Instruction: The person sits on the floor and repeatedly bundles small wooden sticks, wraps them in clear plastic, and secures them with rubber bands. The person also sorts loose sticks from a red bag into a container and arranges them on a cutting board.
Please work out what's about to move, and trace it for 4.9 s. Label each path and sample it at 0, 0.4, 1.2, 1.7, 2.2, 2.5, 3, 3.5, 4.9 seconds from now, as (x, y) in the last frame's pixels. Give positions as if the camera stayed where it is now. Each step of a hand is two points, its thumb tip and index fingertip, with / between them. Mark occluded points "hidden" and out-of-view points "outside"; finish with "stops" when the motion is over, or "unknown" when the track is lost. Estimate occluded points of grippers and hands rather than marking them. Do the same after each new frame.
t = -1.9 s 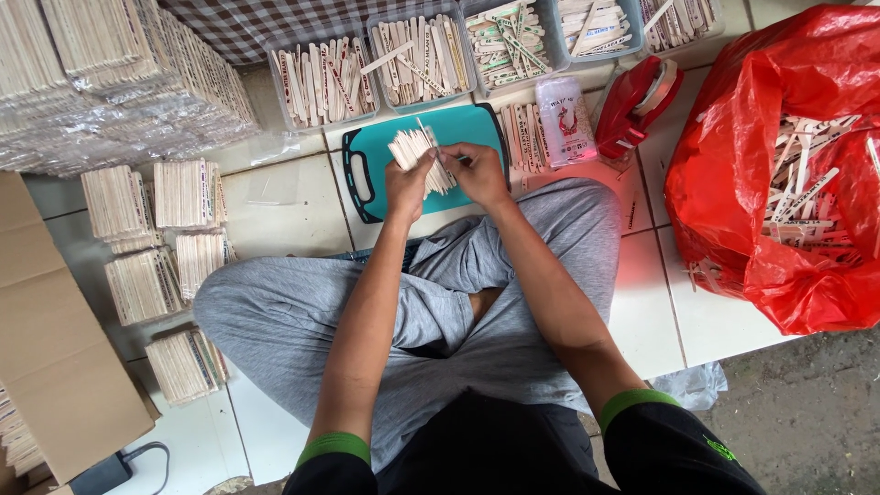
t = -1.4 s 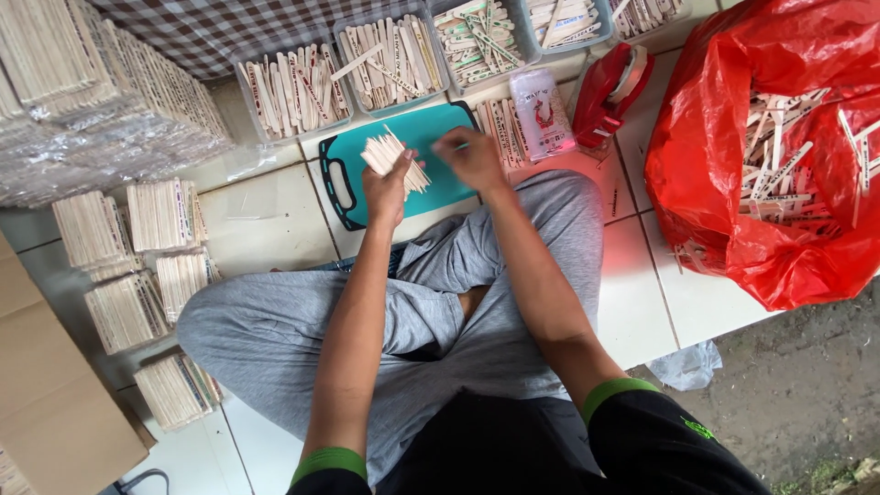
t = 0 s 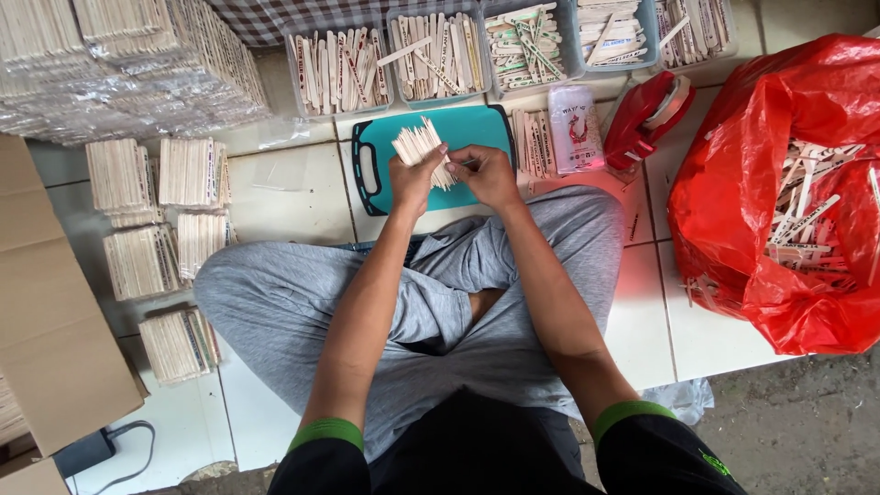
bundle of wooden sticks: (424, 154) (450, 166) (432, 164) (422, 163) (425, 167) (429, 164) (434, 163) (420, 157) (405, 143)
single wooden stick: hidden hidden hidden hidden hidden (530, 133) (479, 132) (447, 160) hidden
left hand: (452, 144)/(436, 139) (470, 159)/(470, 148) (465, 154)/(464, 157) (437, 142)/(430, 134) (437, 145)/(429, 138) (446, 144)/(435, 136) (454, 145)/(445, 137) (445, 144)/(433, 137) (410, 137)/(398, 127)
right hand: (447, 164)/(448, 154) (457, 107)/(450, 98) (402, 151)/(395, 129) (445, 160)/(447, 155) (475, 141)/(476, 140) (526, 148)/(530, 145) (476, 143)/(483, 139) (446, 164)/(443, 146) (406, 166)/(405, 130)

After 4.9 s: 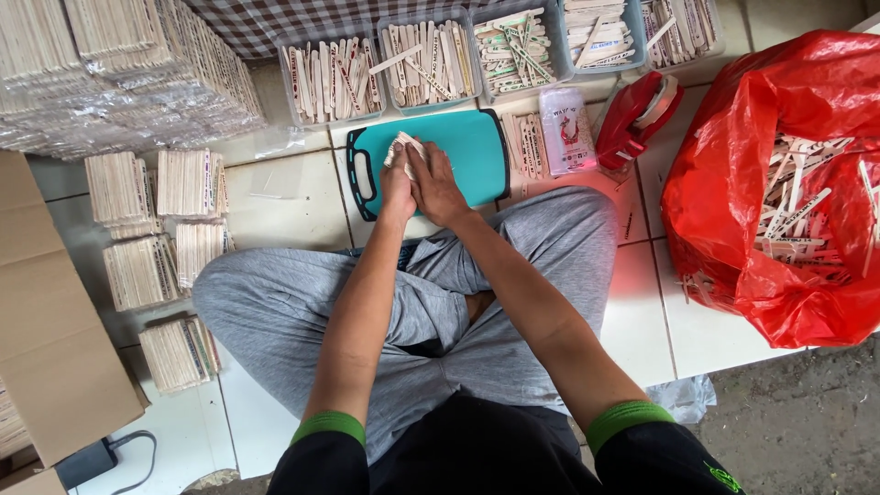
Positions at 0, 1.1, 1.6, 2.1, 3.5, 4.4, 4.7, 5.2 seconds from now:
bundle of wooden sticks: (406, 154) (412, 174) (442, 177) (454, 178) (451, 181) (447, 179) stops
small clear plastic bag: (275, 182) hidden (248, 213) (396, 178) (409, 177) (407, 178) (397, 192) (385, 201)
left hand: (411, 148)/(398, 139) (315, 165)/(307, 162) (292, 194)/(276, 190) (405, 186)/(394, 182) (408, 181)/(410, 179) (414, 184)/(426, 209) (421, 185)/(428, 172) (434, 209)/(416, 180)
right hand: (408, 178)/(405, 142) (417, 198)/(405, 163) (442, 198)/(437, 165) (451, 203)/(447, 165) (450, 205)/(429, 182) (445, 203)/(429, 177) (444, 204)/(425, 179) (442, 203)/(422, 178)

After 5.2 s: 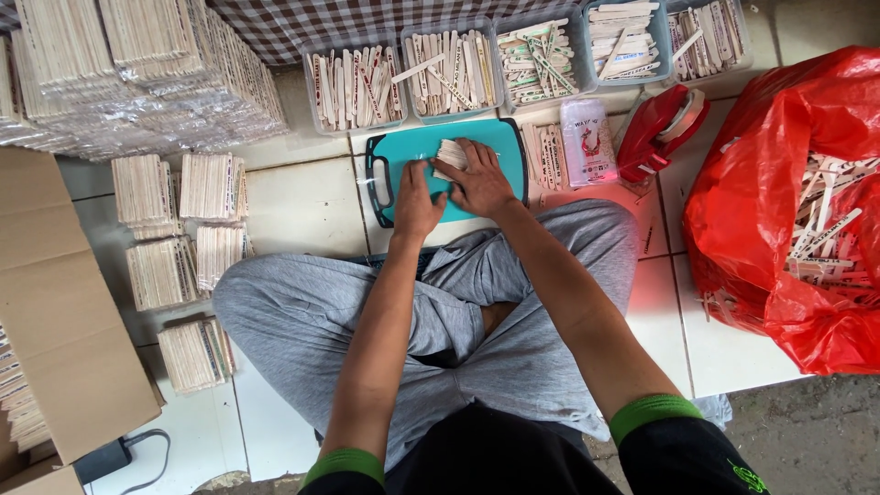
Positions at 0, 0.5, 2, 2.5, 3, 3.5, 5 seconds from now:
bundle of wooden sticks: (452, 158) (448, 160) (444, 170) (442, 170) (439, 175) (440, 178) (432, 184)
small clear plastic bag: (396, 173) (389, 173) (389, 174) (388, 174) (398, 174) (412, 177) (412, 189)
left hand: (443, 191)/(426, 162) (423, 190)/(419, 155) (426, 186)/(417, 159) (426, 186)/(418, 162) (415, 173)/(418, 155) (418, 176)/(413, 162) (429, 162)/(427, 156)
right hand: (450, 185)/(432, 160) (446, 180)/(438, 156) (445, 190)/(450, 172) (442, 190)/(449, 172) (440, 195)/(445, 175) (442, 199)/(447, 180) (436, 200)/(443, 185)

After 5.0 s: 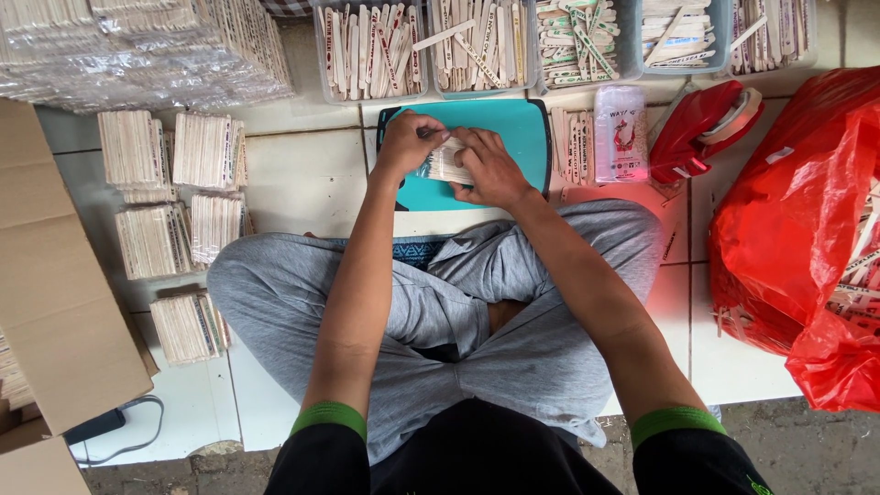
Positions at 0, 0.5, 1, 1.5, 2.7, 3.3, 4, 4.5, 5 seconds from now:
small clear plastic bag: (426, 162) (437, 162) (447, 165) (450, 163) (455, 158) (453, 157) stops
left hand: (447, 135)/(445, 128) (433, 180)/(441, 137) (440, 190)/(444, 134) (458, 189)/(455, 140) (464, 180)/(456, 130) stops
right hand: (451, 179)/(462, 163) (452, 183)/(451, 151) (461, 194)/(458, 130) (468, 185)/(464, 135) (485, 138)/(478, 119) (481, 133)/(473, 123) (487, 137)/(481, 125) (495, 136)/(488, 128) (484, 147)/(481, 135)

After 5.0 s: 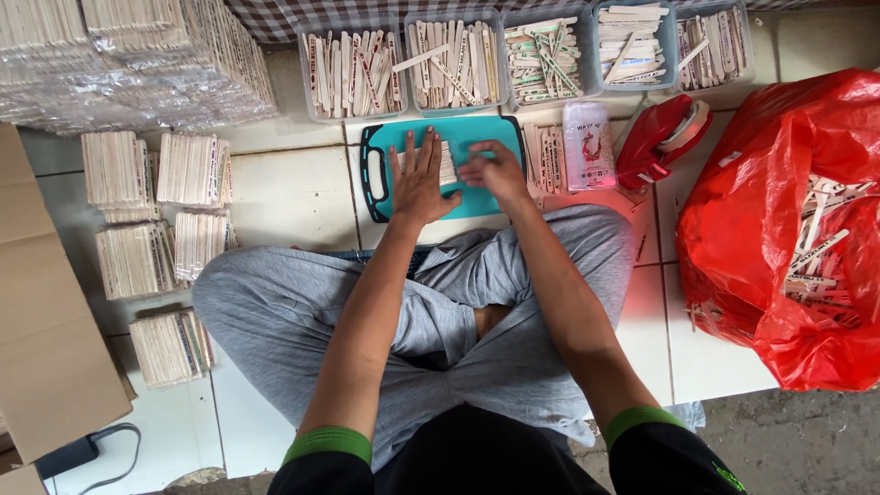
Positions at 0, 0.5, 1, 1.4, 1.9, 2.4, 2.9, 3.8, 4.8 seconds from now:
right hand: (473, 158)/(469, 147) (473, 146)/(465, 137) (464, 155)/(476, 124) (459, 148)/(479, 123) (497, 130)/(507, 120) (458, 170)/(471, 151) (461, 156)/(473, 133) (462, 181)/(469, 153) (479, 159)/(476, 150)

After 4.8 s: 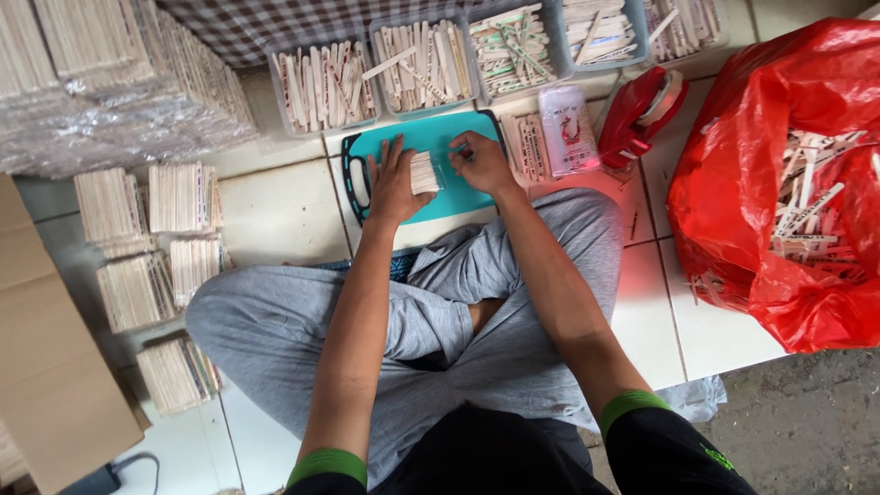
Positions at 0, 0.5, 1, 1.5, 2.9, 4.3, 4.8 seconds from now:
bundle of wooden sticks: (415, 175) (394, 177) (382, 176) (404, 146) (419, 154) stops
small clear plastic bag: (422, 173) (399, 176) (387, 175) (407, 146) (423, 153) stops
wooden stick with purple print: (663, 25) (596, 56) (526, 88) (451, 123) (455, 159) (448, 160) hidden
pale wooden stick with purple mark: hidden hidden hidden (437, 117) (409, 135) stops
left hand: (434, 192)/(416, 152) (413, 199)/(393, 160) (399, 193)/(379, 158) (446, 129)/(449, 123) (423, 176)/(421, 135) (432, 168)/(418, 134) (429, 164)/(417, 134)
right hand: (453, 156)/(450, 147) outside (594, 4)/outside (454, 138)/(453, 135) (470, 156)/(463, 157) (453, 166)/(448, 158) (450, 161)/(449, 147)

